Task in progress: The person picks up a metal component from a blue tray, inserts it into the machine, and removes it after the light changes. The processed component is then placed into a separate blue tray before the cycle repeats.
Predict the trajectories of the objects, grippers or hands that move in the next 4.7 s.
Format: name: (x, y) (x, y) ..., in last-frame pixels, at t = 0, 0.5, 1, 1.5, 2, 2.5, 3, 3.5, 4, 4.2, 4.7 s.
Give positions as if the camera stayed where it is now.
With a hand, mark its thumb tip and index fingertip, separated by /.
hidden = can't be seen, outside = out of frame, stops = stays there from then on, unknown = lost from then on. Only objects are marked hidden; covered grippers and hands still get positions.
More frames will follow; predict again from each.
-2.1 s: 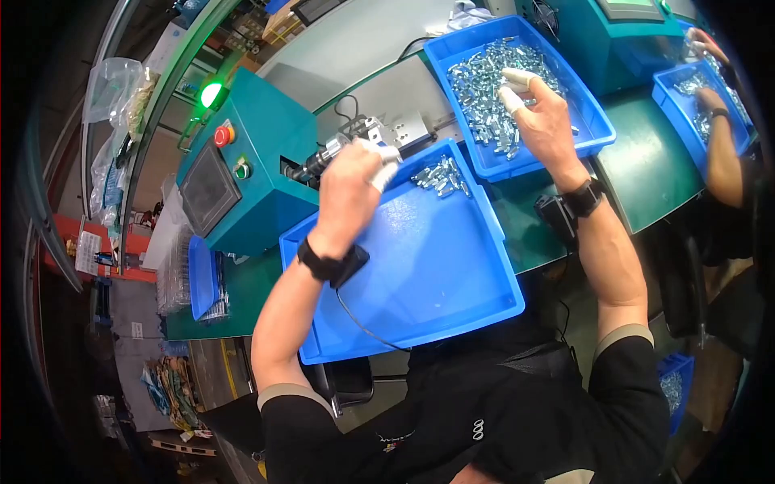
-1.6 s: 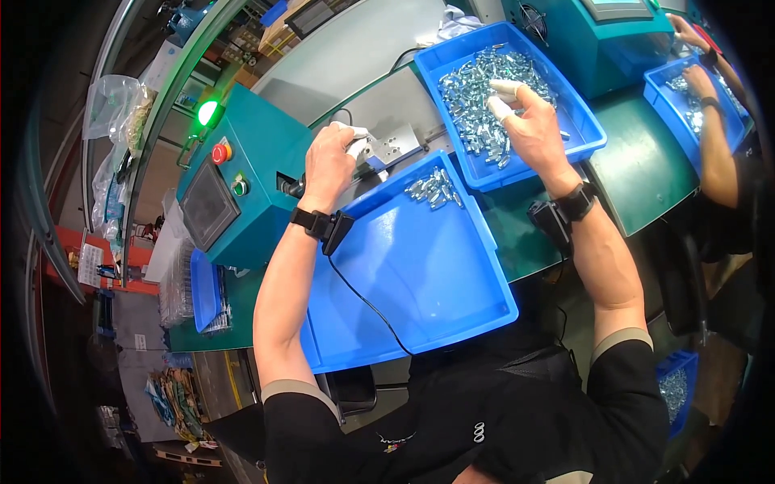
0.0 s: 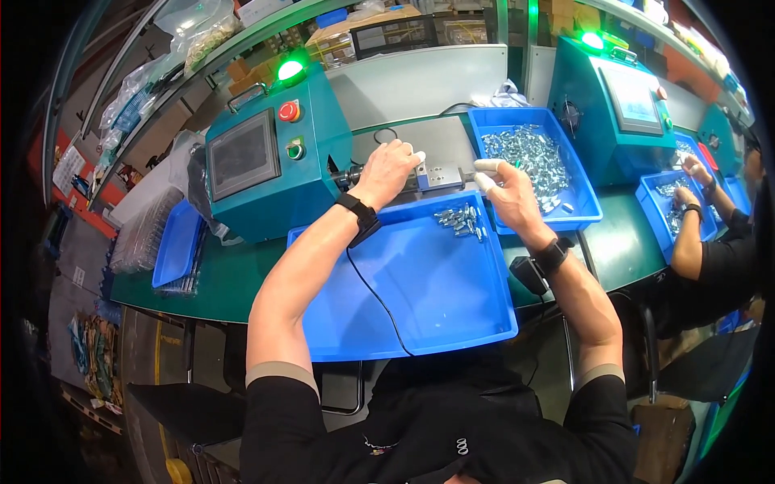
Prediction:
sliding metal fixture: (438, 177) (425, 177) (410, 179) (409, 178) (412, 179) (413, 177) (424, 167) (438, 175) stops
left hand: (408, 165)/(418, 160) (371, 269)/(378, 252) (282, 294)/(281, 276) (267, 287)/(270, 277) (267, 291)/(270, 283) (268, 290)/(271, 281) (269, 290)/(272, 281) (269, 292)/(270, 282) (260, 282)/(263, 274) (312, 257)/(315, 247) (453, 245)/(452, 235)
right hand: (478, 178)/(477, 166) (430, 187)/(429, 158) (421, 189)/(418, 165) (421, 195)/(418, 168) (425, 191)/(425, 168) (428, 187)/(430, 161) (420, 169)/(436, 138) (484, 150)/(494, 124) (513, 173)/(522, 149) (516, 177)/(524, 153) (511, 181)/(516, 157)

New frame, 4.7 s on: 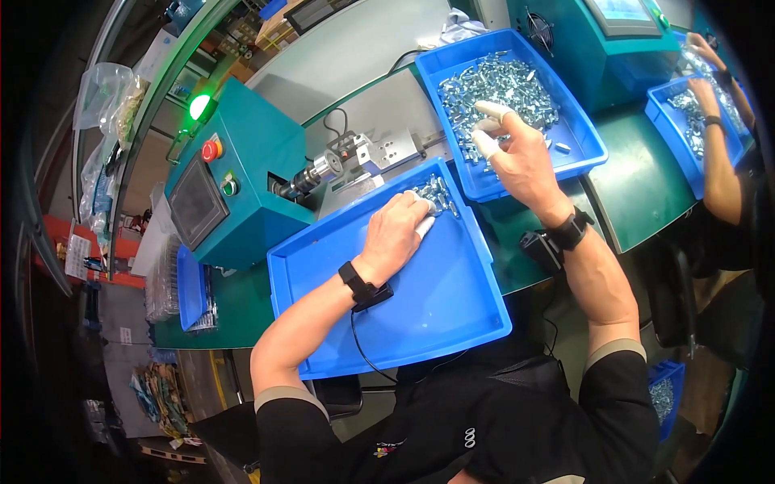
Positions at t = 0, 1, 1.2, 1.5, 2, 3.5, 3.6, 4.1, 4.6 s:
sliding metal fixture: (391, 151) (391, 151) (391, 151) (391, 151) (391, 151) (367, 159) (364, 160) (370, 154) (378, 157)
left hand: (432, 223)/(428, 212) (350, 147)/(354, 139) (350, 149)/(356, 140) (350, 150)/(357, 143) (358, 211)/(361, 194) (375, 288)/(376, 264) stops

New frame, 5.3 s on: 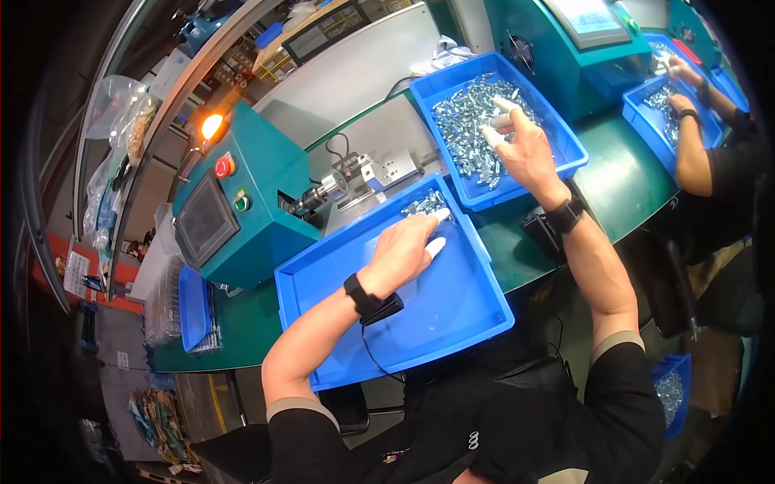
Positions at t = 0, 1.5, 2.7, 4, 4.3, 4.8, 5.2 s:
sliding metal fixture: (391, 169) (391, 169) (391, 169) (391, 169) (391, 169) (380, 172) (367, 179)
left hand: (443, 244)/(436, 228) (358, 171)/(362, 161) (349, 171)/(359, 164) (351, 178)/(358, 174) (363, 217)/(367, 205) (362, 286)/(365, 269) (360, 292)/(362, 279)
right hand: (487, 130)/(496, 102) (492, 132)/(491, 113) (493, 132)/(491, 115) (493, 129)/(491, 113) (457, 157)/(451, 132) (384, 187)/(382, 155) (369, 192)/(368, 162)

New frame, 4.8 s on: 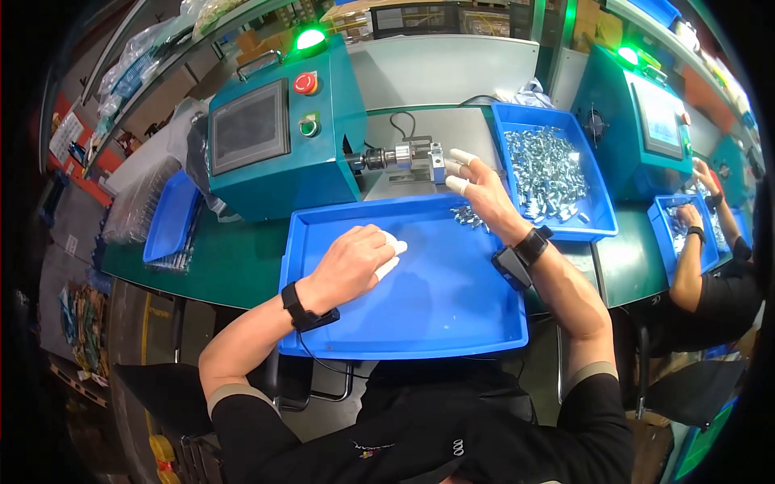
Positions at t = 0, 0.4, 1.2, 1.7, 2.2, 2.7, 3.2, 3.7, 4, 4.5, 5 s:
sliding metal fixture: (442, 166) (428, 167) (425, 168) (426, 166) (440, 167) (449, 168) (459, 169) stops
small silver metal component: hidden hidden hidden hidden hidden hidden hidden hidden (441, 224) (441, 149) (431, 149)
left hand: (391, 264)/(402, 249) (387, 269)/(395, 257) (395, 266)/(404, 251) (394, 270)/(402, 255) (387, 279)/(395, 265) (438, 232)/(443, 220) (457, 219)/(461, 216) (440, 228)/(448, 224) (432, 228)/(441, 222) (435, 152)/(438, 143) (420, 153)/(426, 146)
right hand: (448, 180)/(451, 152) (432, 180)/(436, 152) (430, 185)/(431, 156) (430, 185)/(431, 155) (434, 157)/(453, 132) (428, 154)/(436, 133) (533, 156)/(547, 133) (562, 172)/(573, 151) (555, 175)/(565, 154) (555, 177)/(561, 159) (555, 176)/(559, 161)

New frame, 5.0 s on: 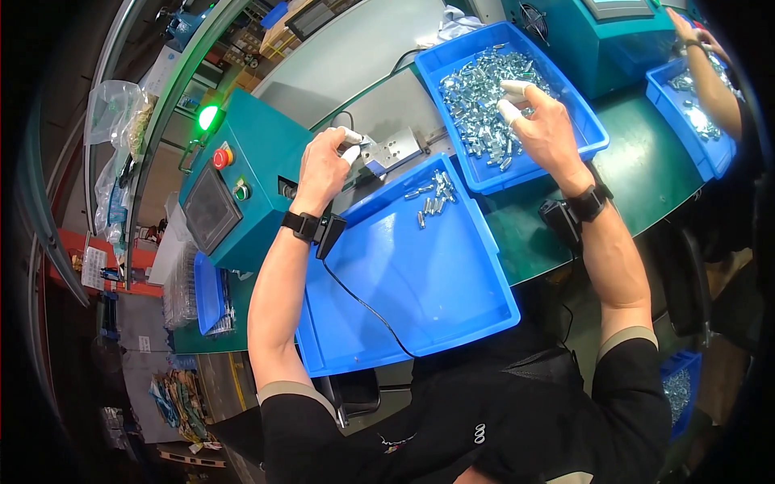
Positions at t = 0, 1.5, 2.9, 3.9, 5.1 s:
sliding metal fixture: (392, 151) (392, 151) (362, 166) (370, 159) (396, 151)
left hand: (357, 151)/(359, 141) (350, 157)/(361, 149) (390, 267)/(386, 252) (391, 267)/(390, 244) (428, 221)/(421, 214)
right hand: (503, 105)/(503, 84) (508, 101)/(507, 84) (370, 175)/(367, 142) (382, 171)/(380, 138) (499, 104)/(507, 66)

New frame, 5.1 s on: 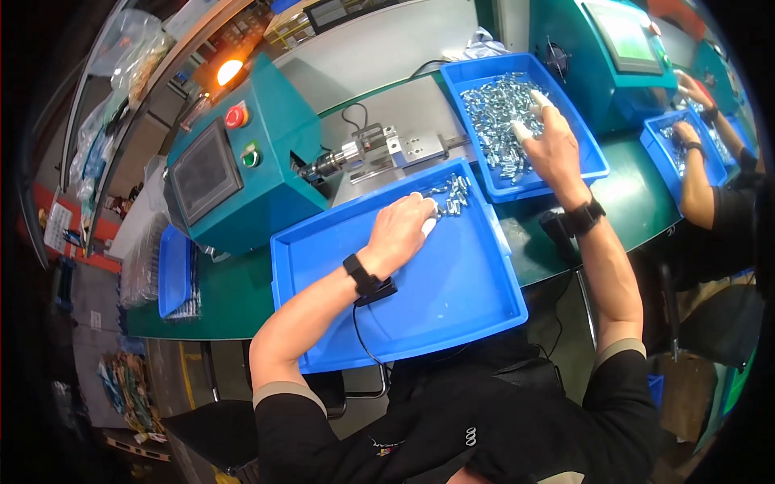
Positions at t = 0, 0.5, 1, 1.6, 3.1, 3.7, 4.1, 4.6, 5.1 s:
sliding metal fixture: (415, 150) (415, 150) (415, 150) (415, 150) (396, 150) (387, 156) (386, 154) (398, 147) (418, 146)
small silver metal component: (437, 213) (389, 132) (389, 135) hidden hidden hidden hidden hidden hidden
left hand: (434, 222)/(429, 214) (379, 137)/(383, 130) (381, 138)/(383, 132) (372, 137)/(384, 135) (389, 267)/(393, 254) (393, 273)/(397, 260) (391, 278)/(394, 265) (390, 289)/(395, 275) (401, 271)/(408, 255)
right hand: (519, 124)/(534, 92) (527, 135)/(534, 108) (527, 133)/(531, 112) (529, 132)/(531, 113) (404, 160)/(400, 133) (393, 165)/(394, 134) (393, 171)/(393, 138) (390, 141)/(402, 105) (442, 124)/(449, 92)

